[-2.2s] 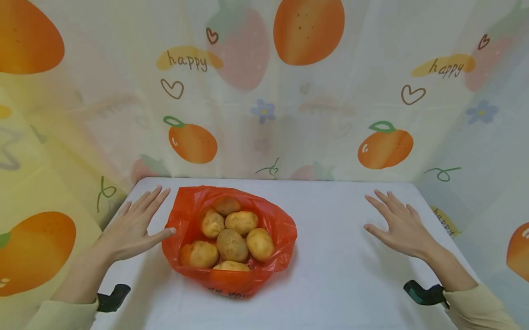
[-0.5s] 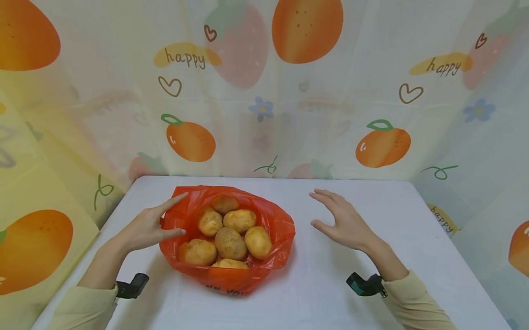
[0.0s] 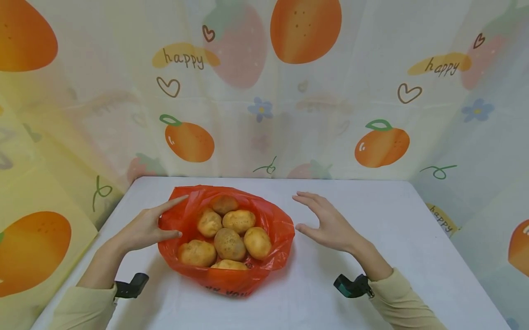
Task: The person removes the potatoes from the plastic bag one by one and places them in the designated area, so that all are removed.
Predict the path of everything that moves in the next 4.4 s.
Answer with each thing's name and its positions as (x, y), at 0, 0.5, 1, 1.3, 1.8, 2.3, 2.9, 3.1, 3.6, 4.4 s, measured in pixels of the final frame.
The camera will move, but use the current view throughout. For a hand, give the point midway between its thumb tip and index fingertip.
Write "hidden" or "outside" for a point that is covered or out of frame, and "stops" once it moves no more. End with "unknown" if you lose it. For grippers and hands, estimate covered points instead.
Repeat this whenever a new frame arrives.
right hand: (289, 212) (269, 214) (254, 227) (252, 230) (252, 231) (253, 231) (251, 235) (249, 238) (250, 239) (249, 234)

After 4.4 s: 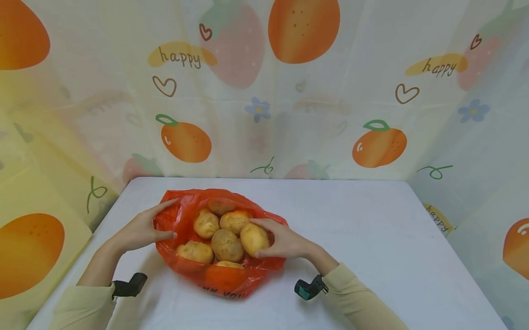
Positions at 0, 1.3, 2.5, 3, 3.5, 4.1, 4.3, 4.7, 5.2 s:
small yellow potato: (255, 240) (280, 215) (303, 200) (309, 202) stops
right hand: (247, 235) (273, 212) (295, 197) (304, 198) stops

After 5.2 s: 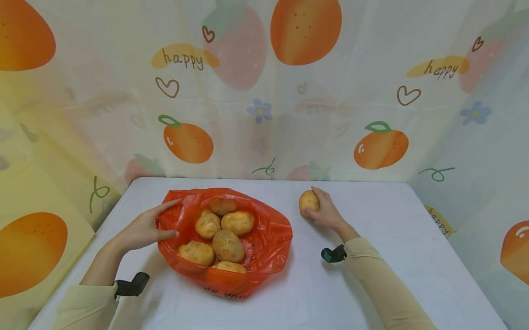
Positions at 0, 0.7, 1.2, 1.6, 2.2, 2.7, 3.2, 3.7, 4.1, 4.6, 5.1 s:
right hand: (303, 198) (306, 193) (303, 187) (290, 187) (264, 201) (240, 229) (232, 248) (228, 262) (226, 267) (223, 268) (223, 273)

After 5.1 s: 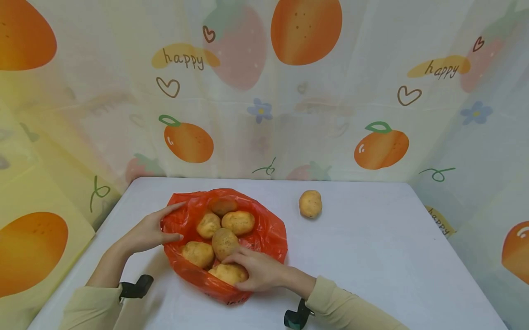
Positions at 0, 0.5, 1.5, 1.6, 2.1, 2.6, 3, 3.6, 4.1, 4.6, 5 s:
long yellow potato: (228, 274) (229, 275) (232, 265) (233, 264) (240, 251) (254, 232) (270, 218) (294, 203) (313, 193) (326, 193) (333, 194)
right hand: (224, 273) (222, 275) (228, 263) (229, 261) (237, 247) (253, 229) (268, 216) (293, 201) (312, 193) (325, 190) (332, 191)

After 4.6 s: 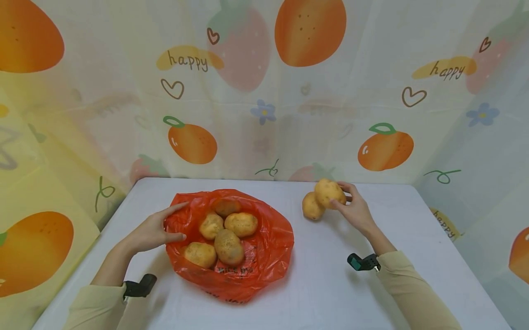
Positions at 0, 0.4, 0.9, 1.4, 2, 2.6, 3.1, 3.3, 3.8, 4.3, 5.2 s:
long yellow potato: (329, 194) (337, 196) (338, 202) (337, 206) stops
right hand: (328, 191) (335, 192) (337, 198) (336, 201) (336, 202) (336, 202) (337, 200) (338, 198) (331, 193) (315, 191) (273, 203)

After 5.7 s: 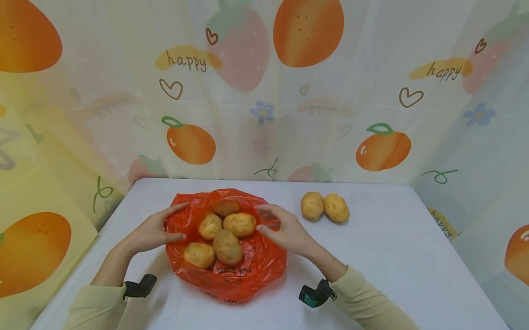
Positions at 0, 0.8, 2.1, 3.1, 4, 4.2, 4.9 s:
large brownish potato: (227, 247) (227, 247) (228, 247) (230, 246) (235, 235) (239, 231) (261, 210)
right hand: (251, 218) (233, 236) (224, 240) (225, 239) (230, 232) (234, 227) (258, 208)

